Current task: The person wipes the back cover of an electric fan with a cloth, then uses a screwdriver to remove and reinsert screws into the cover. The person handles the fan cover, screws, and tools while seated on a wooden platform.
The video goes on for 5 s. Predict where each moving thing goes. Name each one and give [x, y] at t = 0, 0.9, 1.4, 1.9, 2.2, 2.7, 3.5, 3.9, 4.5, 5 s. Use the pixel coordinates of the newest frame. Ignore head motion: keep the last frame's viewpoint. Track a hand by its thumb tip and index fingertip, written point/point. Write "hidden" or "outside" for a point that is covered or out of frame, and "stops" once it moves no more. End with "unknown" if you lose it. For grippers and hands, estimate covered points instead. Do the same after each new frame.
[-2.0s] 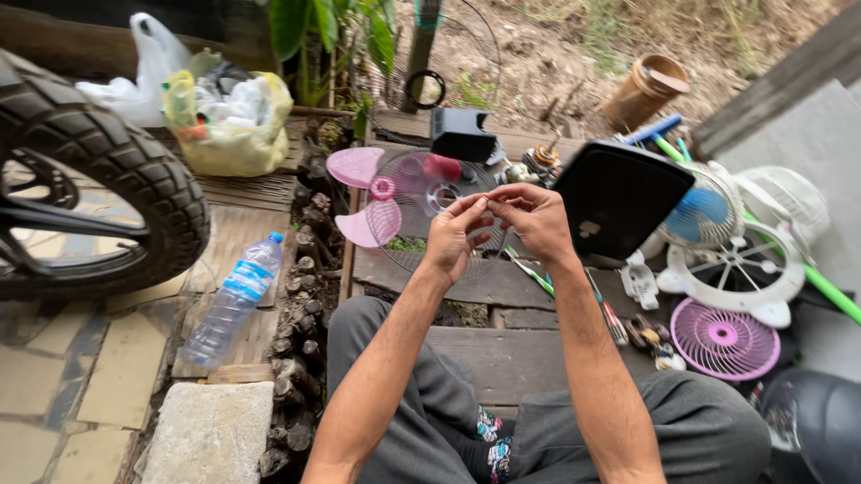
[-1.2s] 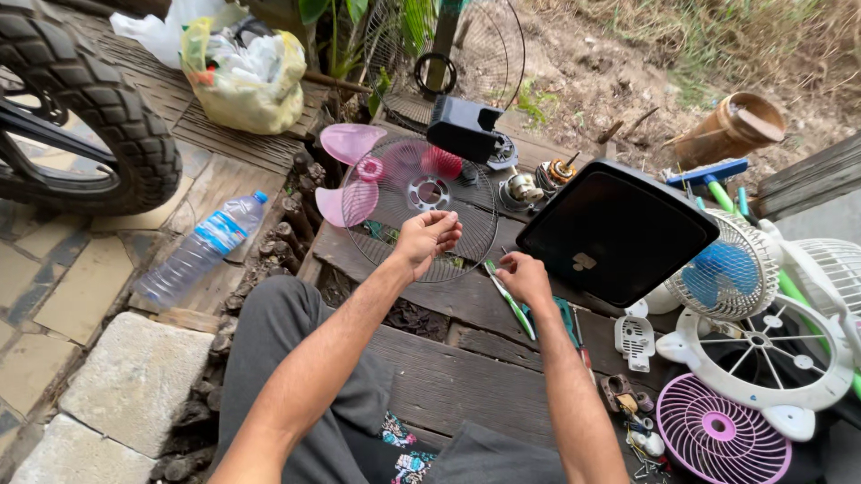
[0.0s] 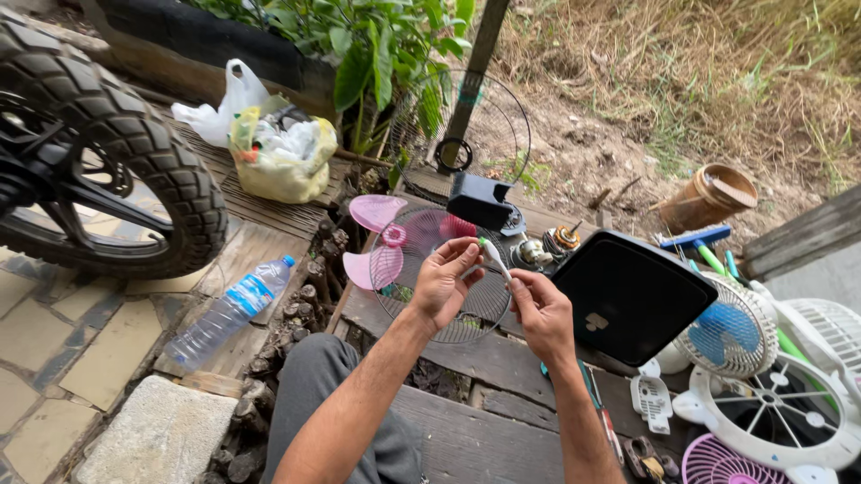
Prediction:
green and white toothbrush: [509, 277] [504, 269] [504, 279] [498, 274] [509, 273] [501, 279] [522, 334] [517, 331] stops
small screw: [479, 243] hidden hidden hidden [482, 245] [474, 252] [465, 279] [468, 290] [514, 299] [572, 288]
left hand: [470, 249]/[473, 243] [478, 249]/[468, 239] [478, 253]/[462, 248] [474, 251]/[463, 245] [469, 248]/[458, 243] [474, 255]/[463, 250] [457, 281]/[452, 277] [462, 292]/[457, 288] [507, 299]/[501, 292] [567, 285]/[561, 279]
right hand: [512, 283]/[507, 275] [511, 274]/[504, 267] [510, 284]/[502, 278] [507, 282]/[498, 276] [517, 279]/[508, 274] [508, 286]/[499, 282] [521, 325]/[525, 320] [516, 326]/[520, 321] [529, 297]/[529, 285] [580, 287]/[578, 280]

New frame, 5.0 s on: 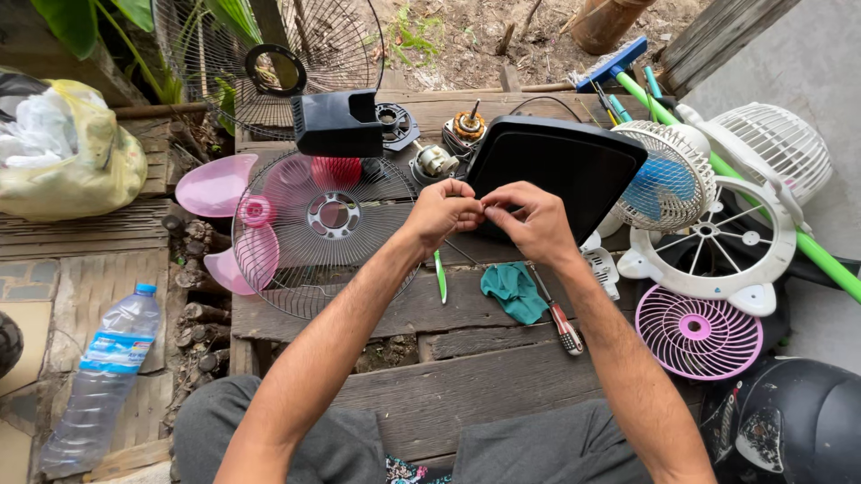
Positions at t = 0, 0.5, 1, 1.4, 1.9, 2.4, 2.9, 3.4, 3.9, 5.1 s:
left hand: [478, 202]/[470, 195] [497, 155]/[485, 118] [499, 148]/[494, 126] [499, 147]/[493, 126] [495, 145]/[491, 125] [494, 148]/[489, 127] [493, 149]/[486, 126] stops
right hand: [489, 209]/[485, 200] [510, 150]/[514, 145] [504, 145]/[509, 143] [507, 145]/[504, 135] [508, 146]/[503, 129] [507, 145]/[508, 137] [506, 143]/[507, 139] [491, 140]/[508, 144] [505, 149]/[501, 138] [501, 149]/[497, 136]

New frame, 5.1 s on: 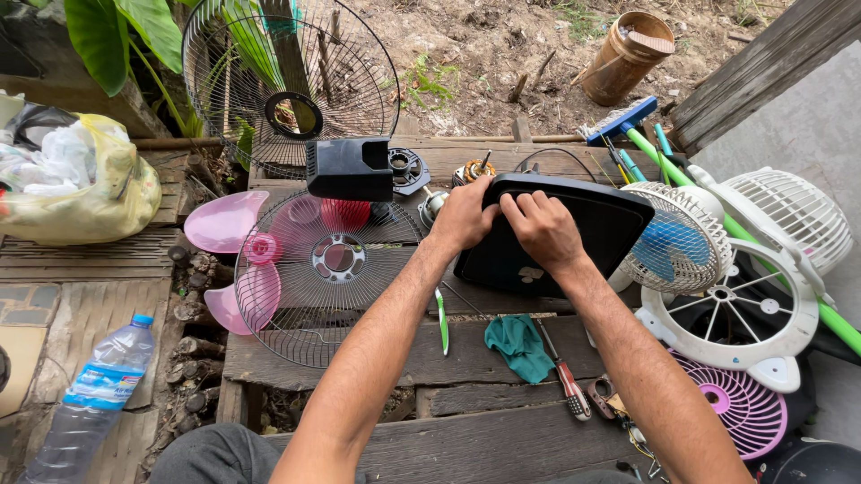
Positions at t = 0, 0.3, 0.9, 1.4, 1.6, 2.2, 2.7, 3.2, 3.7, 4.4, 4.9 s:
screwdriver with red and black patterned handle: [565, 375] [565, 375] [565, 375] [565, 375] [565, 375] [565, 375] [565, 375] [572, 376] [576, 352] [512, 278] [506, 262]
left hand: [498, 206]/[493, 185] [499, 207]/[494, 186] [496, 207]/[492, 187] [495, 210]/[490, 187] [494, 209]/[489, 189] [496, 216]/[488, 189] [491, 283]/[482, 257] [528, 336]/[520, 322] [559, 349]/[544, 340] [502, 276]/[512, 290] [496, 264]/[507, 282]
right hand: [512, 207]/[509, 195] [511, 205]/[513, 196] [501, 206]/[514, 211] [499, 202]/[509, 213] [500, 205]/[512, 208] [510, 212]/[514, 217] [562, 312]/[568, 310] [555, 362]/[558, 352] [567, 328]/[563, 317] [531, 212]/[536, 181] [515, 202]/[521, 171]

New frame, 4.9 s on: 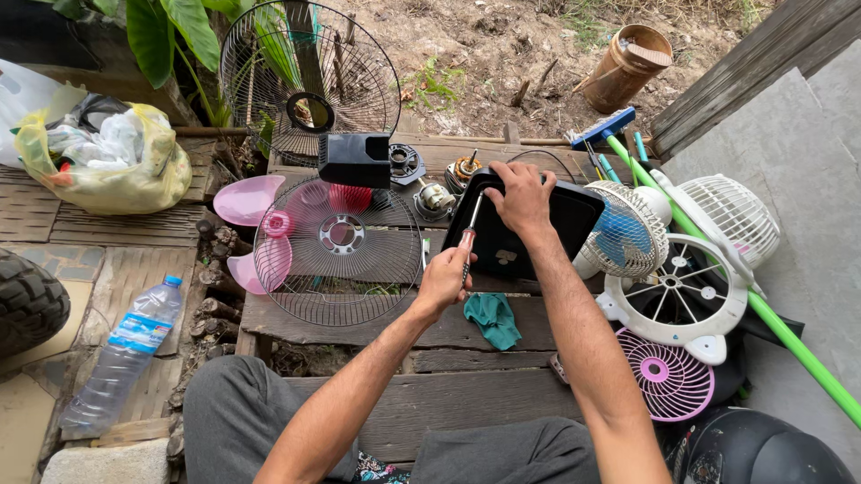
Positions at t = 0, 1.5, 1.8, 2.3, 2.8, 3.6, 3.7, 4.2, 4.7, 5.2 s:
screwdriver with red and black patterned handle: [468, 239] [469, 225] [466, 222] [469, 225] [465, 217] [471, 221] [469, 219] [465, 219] [466, 226] [465, 211]
left hand: [464, 243]/[475, 261] [471, 228]/[465, 249] [474, 235]/[452, 226] [471, 222]/[464, 232] [461, 234]/[460, 217] [473, 219]/[466, 228] [473, 226]/[461, 224] [462, 215]/[460, 234] [467, 220]/[464, 232] [464, 226]/[456, 215]

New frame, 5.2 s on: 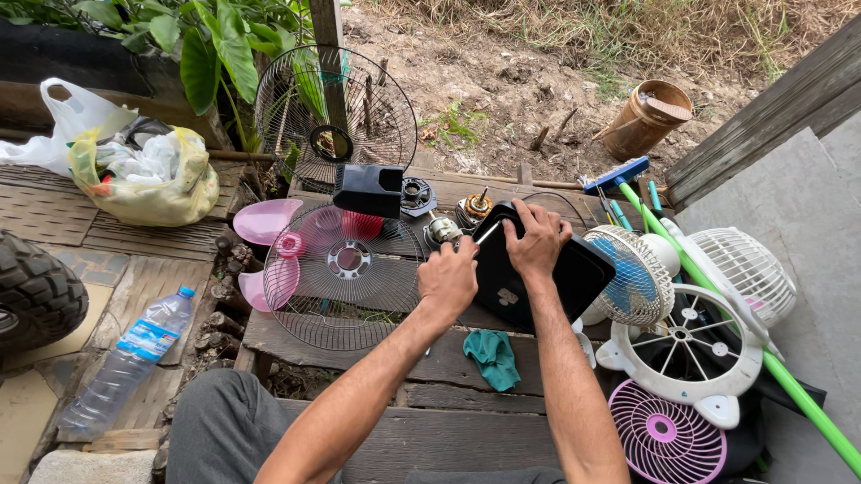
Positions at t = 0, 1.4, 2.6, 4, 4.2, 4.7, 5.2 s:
screwdriver with red and black patterned handle: [471, 247] [470, 249] [476, 250] [474, 249] [458, 256] [411, 290] [416, 324]
left hand: [470, 261]/[464, 249] [471, 249]/[460, 266] [483, 262]/[469, 250] [482, 249]/[471, 267] [465, 257]/[456, 274] [415, 297]/[412, 304] [422, 336]/[422, 338]
right hand: [505, 222]/[516, 202] [505, 223]/[517, 203] [510, 224]/[516, 201] [507, 221]/[512, 198] [509, 225]/[516, 196] [495, 274]/[496, 242] [431, 338]/[428, 326]

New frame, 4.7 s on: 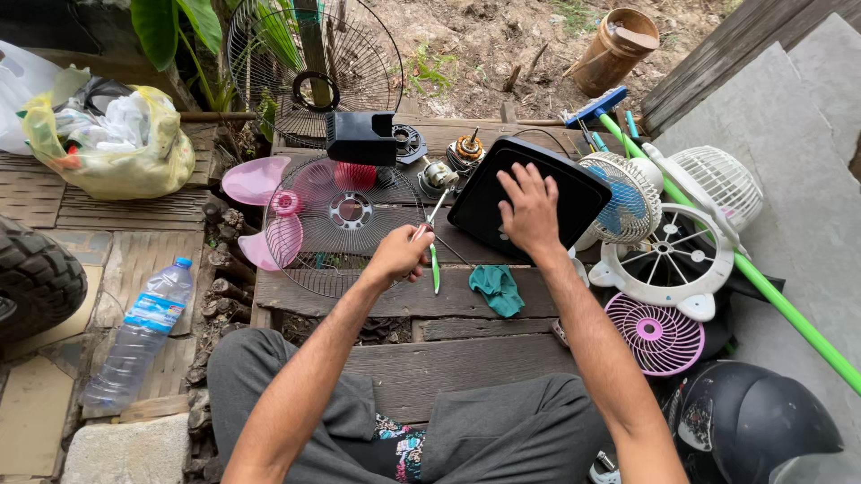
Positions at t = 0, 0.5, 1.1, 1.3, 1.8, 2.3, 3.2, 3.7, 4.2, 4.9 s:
screwdriver with red and black patterned handle: [425, 230] [434, 261] [468, 282] [478, 298] [504, 335] [531, 362] [573, 344] [611, 365] [608, 349] [587, 350]
teal cloth: [496, 289] [496, 289] [496, 289] [496, 289] [496, 289] [496, 289] [563, 330] [549, 327] stops
left hand: [431, 236]/[427, 243] [443, 269]/[441, 274] [472, 292]/[472, 297] [487, 301]/[487, 310] [503, 346]/[500, 342] [502, 326]/[510, 305] [556, 331]/[566, 326] [558, 326]/[548, 322] [601, 363]/[596, 348] [588, 364]/[580, 361]
right hand: [502, 207]/[502, 176] [449, 272]/[444, 263] [481, 287]/[470, 282] [494, 296]/[482, 295] [513, 328]/[504, 331] [533, 346]/[525, 350] [563, 347]/[566, 339] [605, 372]/[605, 355] [615, 345]/[619, 341] [632, 386]/[635, 378]

